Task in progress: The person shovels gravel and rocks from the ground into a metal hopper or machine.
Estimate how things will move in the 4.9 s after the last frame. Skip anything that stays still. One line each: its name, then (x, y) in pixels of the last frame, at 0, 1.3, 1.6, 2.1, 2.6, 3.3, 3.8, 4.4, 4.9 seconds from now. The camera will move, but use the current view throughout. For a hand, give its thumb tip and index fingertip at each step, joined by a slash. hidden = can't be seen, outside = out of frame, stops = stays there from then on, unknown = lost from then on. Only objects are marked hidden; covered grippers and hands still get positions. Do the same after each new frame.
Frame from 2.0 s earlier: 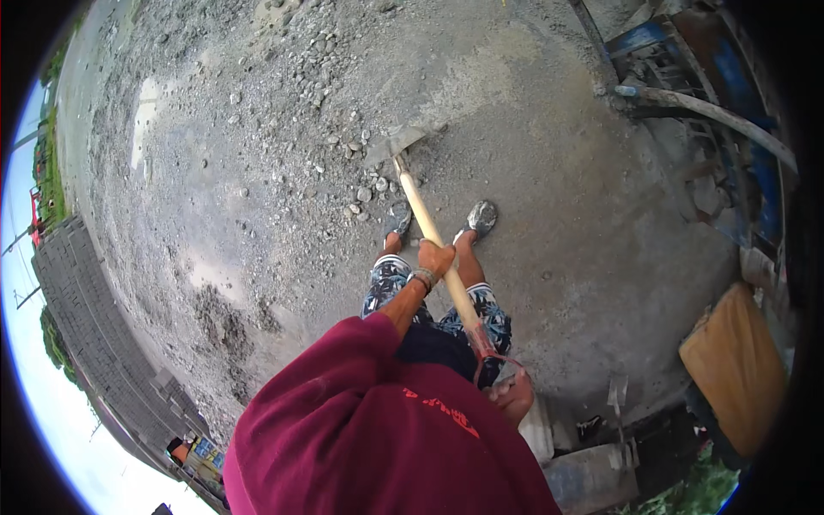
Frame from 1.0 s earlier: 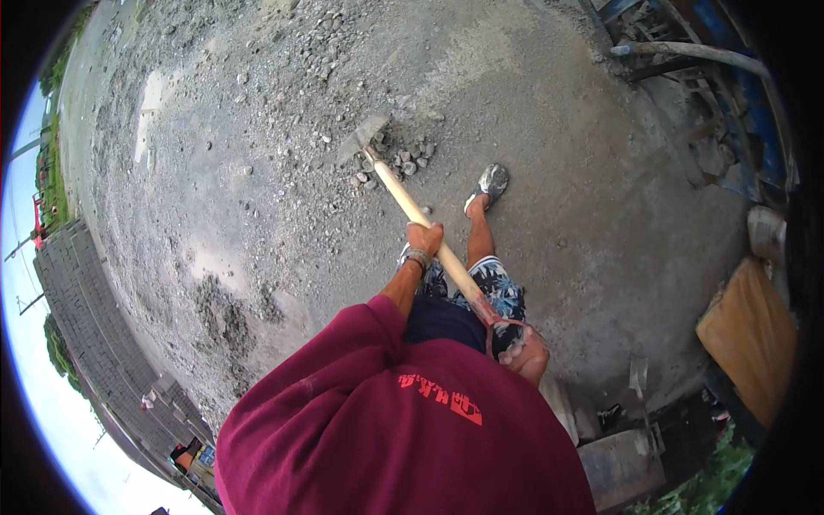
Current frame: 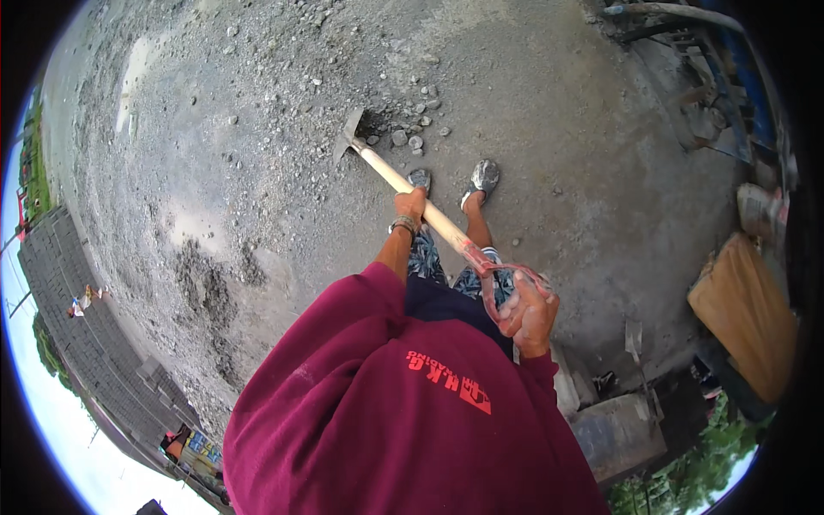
wooden shovel with red D-grip: (422, 209) (374, 206) (279, 192) (238, 167) (324, 218) (407, 292) (388, 215) (321, 161) (328, 200)
small pile of gray stones: (406, 134) (406, 134) (406, 134) (406, 134) (406, 134) (406, 134) (406, 134) (414, 162) (412, 159)
left hand: (423, 187)/(419, 196) (408, 208)/(395, 214) (292, 171)/(296, 181) (254, 153)/(258, 160) (340, 192)/(340, 195) (415, 246)/(407, 245) (402, 204)/(398, 192) (331, 160)/(344, 148) (334, 197)/(335, 186)
right hand: (521, 276)/(519, 285) (494, 331)/(488, 338) (363, 235)/(366, 246) (246, 191)/(254, 200) (370, 342)/(369, 349) (402, 408)/(395, 411) (293, 311)/(281, 307) (180, 234)/(168, 219) (210, 295)/(205, 279)

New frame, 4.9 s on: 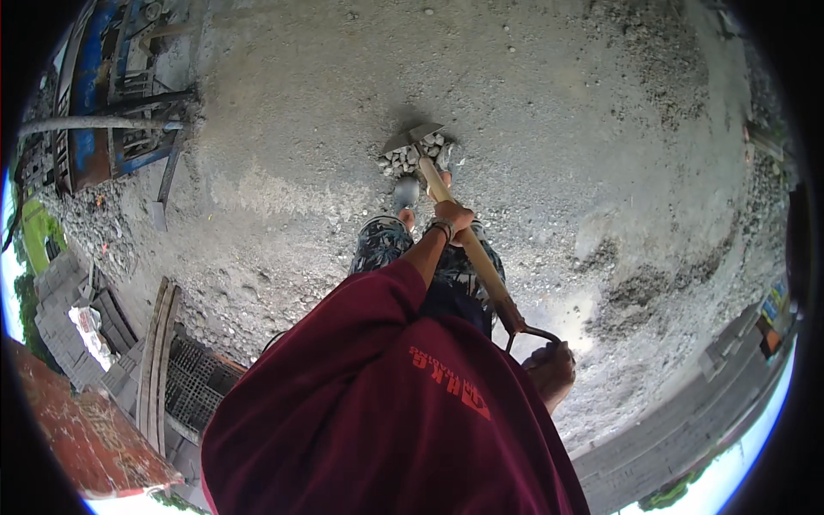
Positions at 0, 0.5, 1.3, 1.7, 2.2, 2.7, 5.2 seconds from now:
wooden shovel with red D-grip: (461, 228) (550, 131) (502, 162) (343, 211) (337, 238) (412, 193) (195, 314)
small pile of gray stones: (409, 154) (427, 132) (403, 132) (223, 223) (195, 300) (325, 326) hidden
left hand: (470, 213)/(462, 216) (508, 116)/(508, 122) (480, 153)/(481, 156) (317, 203)/(319, 207) (302, 232)/(308, 234) (376, 221)/(380, 214) (233, 295)/(240, 285)
right hand: (570, 344)/(554, 350) (693, 247)/(688, 200) (636, 160)/(636, 178) (490, 176)/(490, 191) (533, 142)/(534, 162) outside/(524, 19) (113, 328)/(124, 322)

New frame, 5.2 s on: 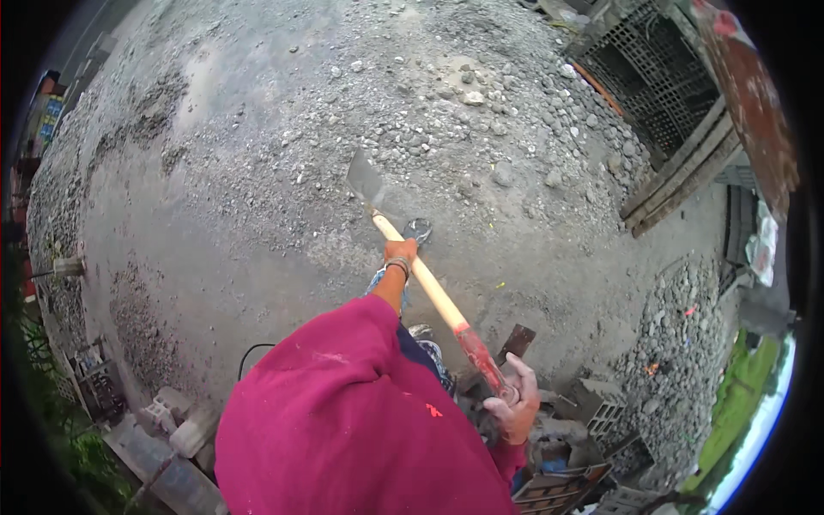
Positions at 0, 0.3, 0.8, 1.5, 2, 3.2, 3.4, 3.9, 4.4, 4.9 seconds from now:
wooden shovel with red D-grip: (420, 272) (386, 176) (404, 220) (365, 227) (379, 203) (466, 238) (453, 194) (463, 247) (459, 208) (465, 226)
larger pile of gray rocks: (415, 138) (415, 138) (415, 138) (415, 138) (415, 138) (415, 138) (415, 138) (415, 138) (442, 159) (451, 172)
left hand: (412, 243)/(405, 248) (383, 173)/(374, 181) (411, 224)/(407, 232) (370, 223)/(372, 233) (381, 201)/(384, 209) (477, 242)/(468, 253) (462, 197)/(445, 203) (477, 257)/(460, 262) (467, 216)/(448, 215) (473, 232)/(453, 233)
right hand: (499, 390)/(511, 361) (462, 199)/(450, 198) (521, 246)/(494, 248) (459, 228)/(449, 236) (476, 219)/(463, 226) (593, 307)/(567, 303) (554, 268)/(530, 266) (576, 339)/(552, 333) (532, 295)/(512, 291) (548, 331)/(525, 320)

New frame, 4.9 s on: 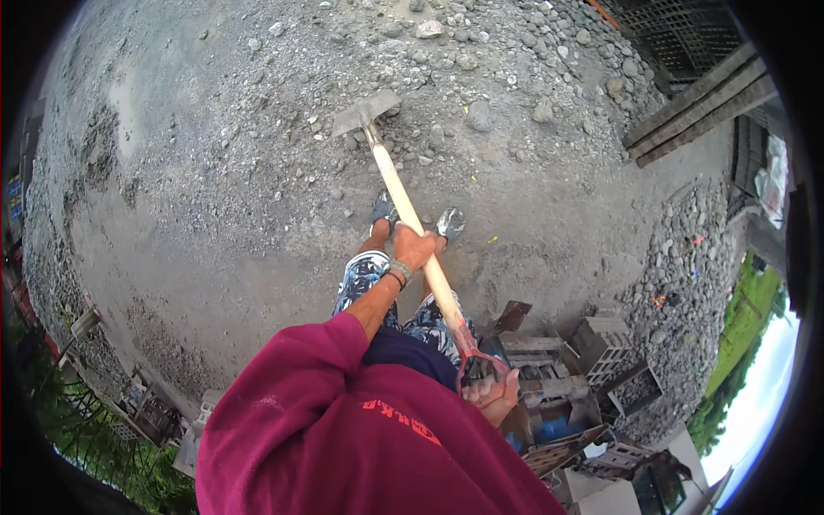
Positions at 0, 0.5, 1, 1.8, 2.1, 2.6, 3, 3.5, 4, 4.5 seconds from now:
wooden shovel with red D-grip: (417, 237) (433, 261) (395, 239) (406, 245) (429, 286) (383, 257) (386, 298) (443, 281) (408, 277) (469, 304)
larger pile of gray rocks: (393, 139) (410, 159) (398, 169) (398, 169) (396, 185) (374, 207) (374, 207) (385, 204) (390, 202) (404, 199)
left hand: (431, 231)/(408, 231) (445, 266)/(420, 258) (401, 224)/(389, 229) (417, 234)/(409, 242) (439, 281)/(429, 287) (404, 246)/(396, 249) (404, 284)/(399, 290) (460, 277)/(447, 280) (418, 259)/(419, 271) (489, 294)/(487, 302)
right hand: (521, 370)/(495, 359) (524, 389)/(502, 382) (493, 338)/(473, 339) (522, 333)/(502, 339) (547, 377)/(530, 392) (505, 343)/(484, 345) (514, 373)/(490, 389) (563, 366)/(543, 366) (521, 332)/(510, 338) (600, 371)/(584, 362)

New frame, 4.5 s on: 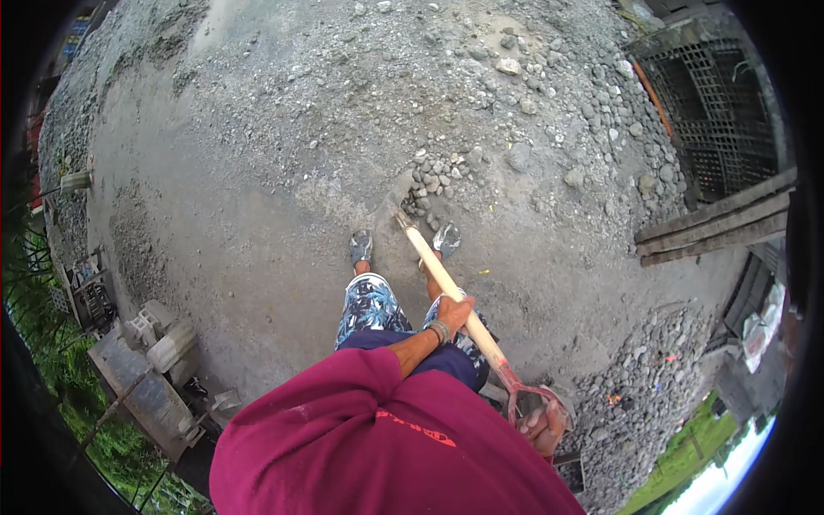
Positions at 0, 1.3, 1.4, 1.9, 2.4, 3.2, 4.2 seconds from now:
wooden shovel with red D-grip: (452, 294) (386, 91) (378, 90) (336, 65) (402, 56) (420, 101) (419, 88)
larger pile of gray rocks: (434, 180) (438, 158) stops
left hand: (472, 297)/(466, 306) (405, 100)/(403, 111) (396, 99)/(395, 108) (351, 71)/(349, 80) (417, 65)/(408, 72) (430, 116)/(413, 110) (431, 97)/(415, 93)
right hand: (556, 403)/(542, 391) (458, 193)/(430, 189) (466, 191)/(432, 195) (381, 114)/(377, 118) (433, 155)/(419, 145) (404, 242)/(395, 228) (418, 181)/(406, 171)

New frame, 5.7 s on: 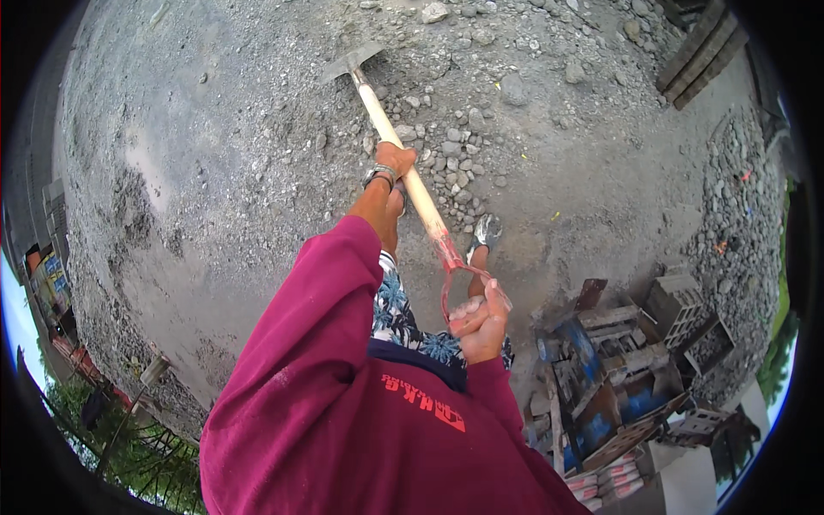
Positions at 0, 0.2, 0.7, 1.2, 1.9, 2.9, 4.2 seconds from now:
wooden shovel with red D-grip: (407, 171) (440, 225) (464, 313) (440, 271) (517, 259) (479, 313) (491, 313)
larger pile of gray rocks: (451, 157) (451, 157) (447, 182) (434, 181) (480, 186) (485, 218) (475, 224)
left hand: (416, 152)/(405, 160) (456, 216)/(439, 219) (476, 305)/(465, 311) (456, 258)/(451, 268) (524, 256)/(502, 248) (485, 303)/(468, 302) (496, 301)/(479, 296)
right hand: (501, 285)/(484, 280) (535, 350)/(520, 349) (569, 423)/(557, 418) (536, 390)/(525, 389) (562, 392)/(546, 385) (532, 431)/(518, 424) (516, 423)/(503, 416)

